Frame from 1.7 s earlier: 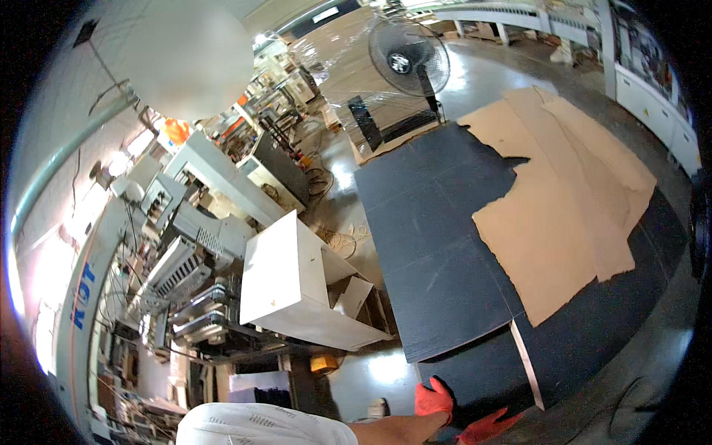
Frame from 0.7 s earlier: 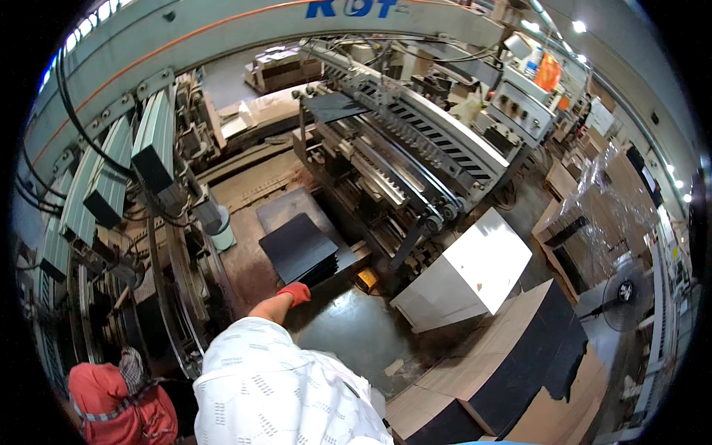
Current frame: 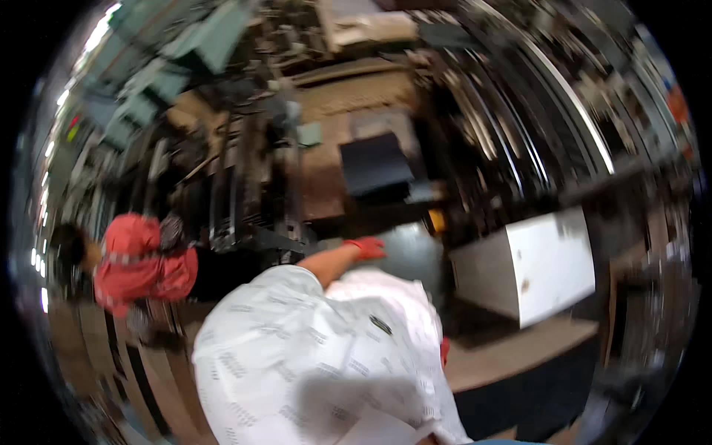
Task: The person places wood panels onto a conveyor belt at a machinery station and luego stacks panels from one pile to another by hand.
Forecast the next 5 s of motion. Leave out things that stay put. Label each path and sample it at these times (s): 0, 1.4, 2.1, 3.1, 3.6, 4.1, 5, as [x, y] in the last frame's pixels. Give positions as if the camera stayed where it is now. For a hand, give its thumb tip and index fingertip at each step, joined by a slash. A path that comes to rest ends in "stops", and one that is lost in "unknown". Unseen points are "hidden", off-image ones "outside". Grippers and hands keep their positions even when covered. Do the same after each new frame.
black square wood panel: [374, 165] [387, 156] [378, 173] [499, 102] [503, 100] [501, 99] [507, 101]
left hand: [384, 257]/[384, 249] [357, 195]/[349, 195] [352, 210]/[350, 214] [483, 109]/[472, 117] [479, 103]/[475, 109] [476, 130]/[471, 128] [403, 188]/[399, 189]
right hand: [418, 347]/[417, 351] [502, 143]/[508, 145] [505, 141]/[510, 145] [503, 127]/[515, 142] [502, 123]/[502, 137] [493, 120]/[493, 131] [516, 122]/[515, 136]

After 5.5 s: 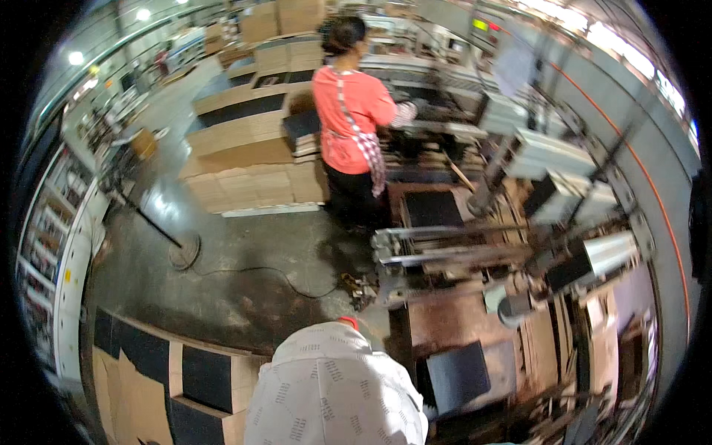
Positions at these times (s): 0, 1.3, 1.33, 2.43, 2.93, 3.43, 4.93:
left hand: [359, 338]/[354, 333] [365, 346]/[363, 342] [366, 348]/[364, 344] [371, 341]/[367, 338] [400, 341]/[395, 338] [407, 373]/[404, 370] [414, 374]/[420, 359]
right hand: [484, 435]/[488, 435] [464, 350]/[476, 340] [465, 353]/[477, 343] outside outside outside outside

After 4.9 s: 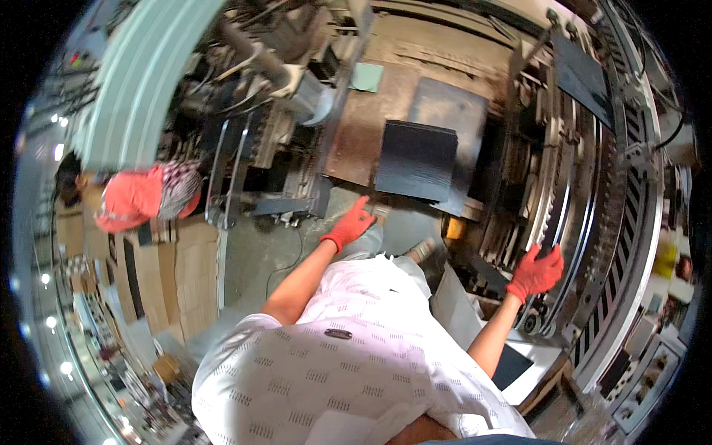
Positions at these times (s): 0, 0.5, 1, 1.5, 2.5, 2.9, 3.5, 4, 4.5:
black square wood panel: [416, 162] [420, 165] [409, 174] [457, 161] [574, 188] [578, 195] [575, 195] [578, 203] [585, 207]
left hand: [374, 219]/[366, 202] [389, 164]/[377, 162] [364, 160]/[364, 165] [398, 177]/[413, 157] [547, 169]/[543, 169] [547, 217]/[538, 221] [524, 235]/[550, 218] [401, 182]/[384, 183] [384, 185]/[375, 185]
right hand: [539, 246]/[559, 246] [547, 258]/[561, 257] [541, 253]/[548, 256] [551, 245]/[552, 253] [545, 228]/[562, 232] [542, 227]/[562, 231] [546, 236]/[562, 238] [553, 246]/[566, 245] [558, 251]/[568, 249]

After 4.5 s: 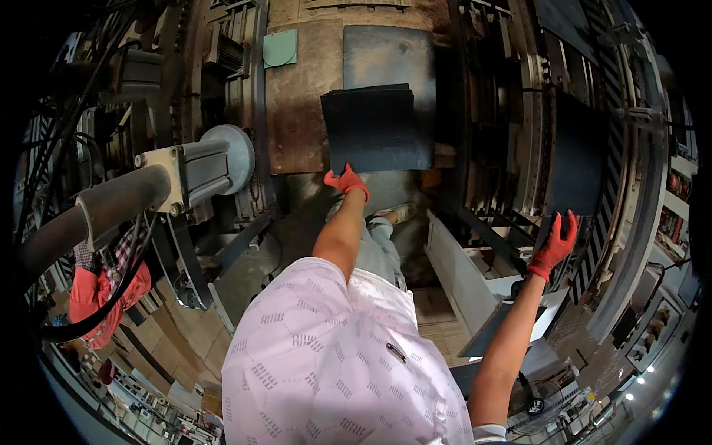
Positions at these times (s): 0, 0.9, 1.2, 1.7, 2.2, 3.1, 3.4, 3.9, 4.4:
black square wood panel: [578, 156] [574, 156] [569, 153] [541, 285] [496, 337] [510, 342] [511, 338] [518, 335] [518, 335]
black square wood panel: [370, 131] [357, 148] [368, 137] [533, 157] [572, 151] [564, 149] [574, 155] stops
left hand: [340, 164]/[330, 167] [325, 178]/[319, 163] [316, 155]/[317, 140] [468, 155]/[477, 141] [548, 140]/[537, 132] [557, 142]/[537, 129] [555, 138]/[534, 129] [551, 139]/[536, 139] [455, 155]/[444, 151]
right hand: [558, 215]/[568, 210] [549, 204]/[544, 212] [548, 185]/[542, 184] [497, 323]/[505, 315] [431, 349]/[438, 348] [465, 348]/[476, 353] [466, 347]/[475, 351] [480, 355]/[482, 361] [552, 216]/[549, 211]

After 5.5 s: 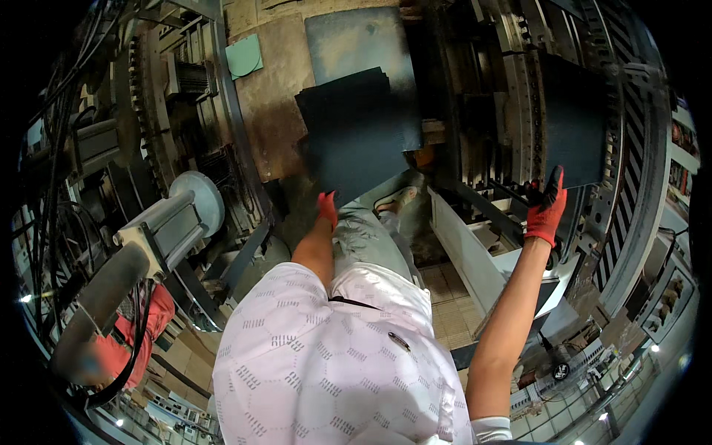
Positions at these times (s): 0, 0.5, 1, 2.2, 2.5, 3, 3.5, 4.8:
black square wood panel: [574, 122] [567, 118] [554, 221] [505, 328] [516, 309] [525, 314] [523, 308] [547, 313]
black square wood panel: [356, 150] [339, 136] [425, 100] [535, 73] [534, 71] [525, 67] [535, 91] [566, 120]
left hand: [334, 188]/[333, 190] [323, 163]/[320, 156] [379, 152]/[380, 135] [538, 108]/[527, 103] [537, 106]/[523, 101] [531, 102]/[518, 96] [540, 116]/[531, 110] [340, 151]/[322, 155]
right hand: [557, 171]/[554, 170] [547, 154]/[548, 151] [528, 265]/[527, 257] [454, 346]/[464, 344] [474, 327]/[477, 328] [489, 328]/[499, 337] [476, 321]/[501, 331] [562, 171]/[548, 167]

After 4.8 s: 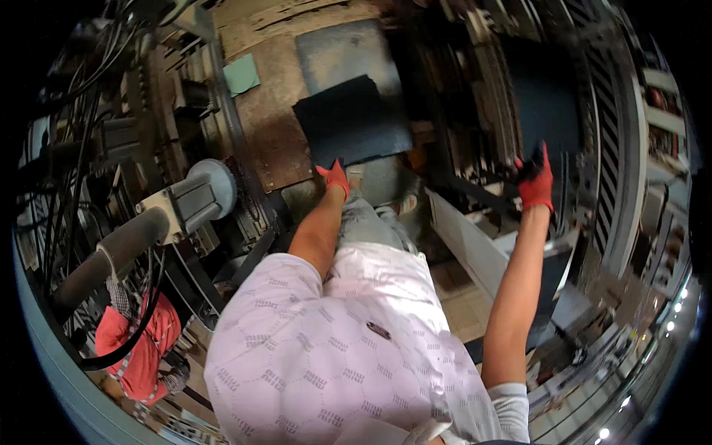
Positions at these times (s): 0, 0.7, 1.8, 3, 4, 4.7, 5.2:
black square wood panel: [542, 98] [548, 94] [544, 200] [535, 323] [547, 287] [547, 287] hidden
black square wood panel: [343, 125] [350, 123] [418, 143] [548, 98] stops
left hand: [337, 156]/[321, 163] [347, 164]/[340, 168] [348, 182]/[358, 162] [499, 83]/[496, 86] [495, 85]/[495, 91] [329, 167]/[317, 170] [332, 155]/[317, 164]
right hand: [543, 144]/[531, 143] [548, 147]/[540, 150] [527, 256]/[520, 247] [486, 340]/[490, 338] [515, 314]/[521, 318] [540, 139]/[523, 132] [540, 142]/[538, 140]

